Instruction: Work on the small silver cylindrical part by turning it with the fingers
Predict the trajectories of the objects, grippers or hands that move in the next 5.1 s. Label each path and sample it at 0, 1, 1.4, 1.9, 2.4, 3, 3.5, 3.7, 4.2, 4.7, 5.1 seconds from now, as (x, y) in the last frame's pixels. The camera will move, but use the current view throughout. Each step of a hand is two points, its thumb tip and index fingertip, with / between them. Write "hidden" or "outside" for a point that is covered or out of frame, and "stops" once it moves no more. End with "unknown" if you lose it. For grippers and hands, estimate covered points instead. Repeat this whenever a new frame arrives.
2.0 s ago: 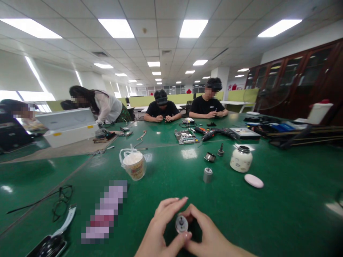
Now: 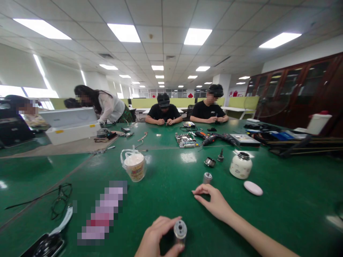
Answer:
left hand: (180, 246)/(185, 218) (181, 251)/(180, 210) (179, 221)/(182, 223) (161, 207)/(162, 204) (172, 213)/(174, 212) (178, 231)/(187, 207) (181, 230)/(182, 202) (179, 231)/(184, 203) (165, 202)/(160, 189) (157, 201)/(155, 186) (180, 225)/(179, 209)
right hand: (195, 194)/(196, 192) (189, 230)/(188, 218) (180, 249)/(178, 229) stops

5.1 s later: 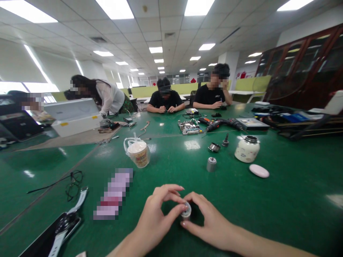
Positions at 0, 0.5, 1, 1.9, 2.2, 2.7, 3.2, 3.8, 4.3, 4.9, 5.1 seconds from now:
left hand: (184, 206)/(183, 191) (183, 207)/(185, 189) (185, 213)/(181, 181) (184, 221)/(180, 191) (183, 221)/(181, 193) (183, 223)/(181, 196) (183, 222)/(182, 197) (183, 223)/(183, 198) (184, 207)/(186, 207) (162, 185)/(163, 184) (163, 182)/(165, 181)
right hand: (185, 223)/(182, 208) (185, 223)/(182, 208) (188, 224)/(183, 208) (196, 204)/(192, 203) (188, 213)/(183, 206) (195, 179)/(198, 178) (189, 191)/(192, 190) (184, 227)/(186, 195) (184, 224)/(183, 209) (186, 227)/(185, 210) (185, 226)/(185, 211)

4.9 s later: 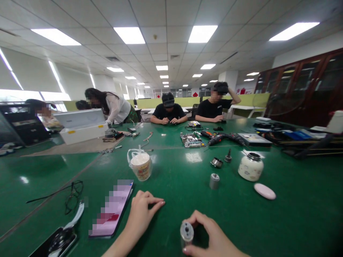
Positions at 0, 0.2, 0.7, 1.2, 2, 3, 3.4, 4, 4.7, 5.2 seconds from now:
left hand: (164, 201)/(164, 200) (165, 198)/(167, 197) (187, 230)/(193, 229) (187, 249)/(184, 207) (189, 248)/(192, 225) (189, 247)/(191, 226) (190, 247)/(192, 229) (189, 247)/(192, 226) stops
right hand: (188, 253)/(187, 232) (187, 252)/(188, 233) (186, 250)/(186, 233) (199, 243)/(189, 221) (192, 207)/(195, 203) (186, 225)/(187, 230) (187, 228)/(188, 232) (194, 224)/(195, 219) (197, 197)/(203, 198) (199, 201)/(202, 202)

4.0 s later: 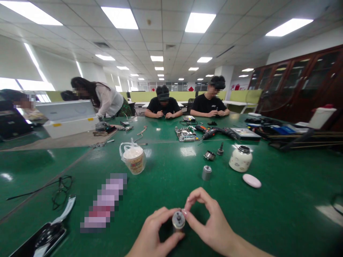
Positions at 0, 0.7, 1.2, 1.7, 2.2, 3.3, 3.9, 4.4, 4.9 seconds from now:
right hand: (185, 214)/(186, 209) (189, 188)/(194, 189) (191, 192)/(194, 193) (178, 221)/(182, 229) (180, 217)/(185, 223) (183, 222)/(180, 219) (189, 230)/(179, 215) (186, 224)/(176, 216) (188, 218)/(181, 210)

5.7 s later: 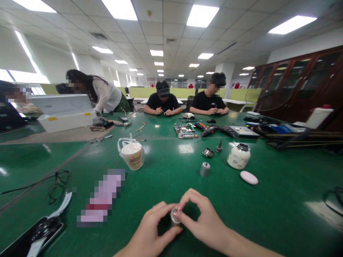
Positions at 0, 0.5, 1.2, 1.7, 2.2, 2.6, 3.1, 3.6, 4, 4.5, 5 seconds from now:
right hand: (178, 212)/(180, 213) (181, 216)/(178, 218) (190, 187)/(189, 185) (178, 211)/(179, 215) (175, 213)/(181, 218) (182, 210)/(178, 201) (183, 193)/(187, 193) (190, 185)/(189, 187) (178, 209)/(177, 216) (177, 213)/(180, 211) (184, 213)/(180, 207)

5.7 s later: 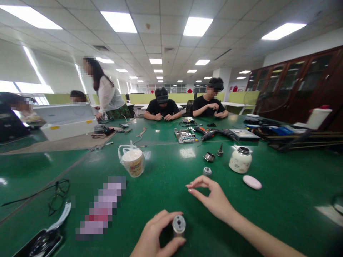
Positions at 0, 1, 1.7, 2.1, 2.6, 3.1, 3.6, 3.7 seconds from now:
left hand: (182, 239)/(184, 216) (182, 240)/(183, 222) (176, 224)/(177, 205) (174, 225)/(179, 198) (156, 194)/(155, 186) (175, 213)/(173, 203) (176, 227)/(184, 200) (177, 225)/(180, 196)
right hand: (189, 192)/(190, 191) (176, 222)/(178, 227) (178, 242)/(178, 222) (177, 241)/(180, 224) stops

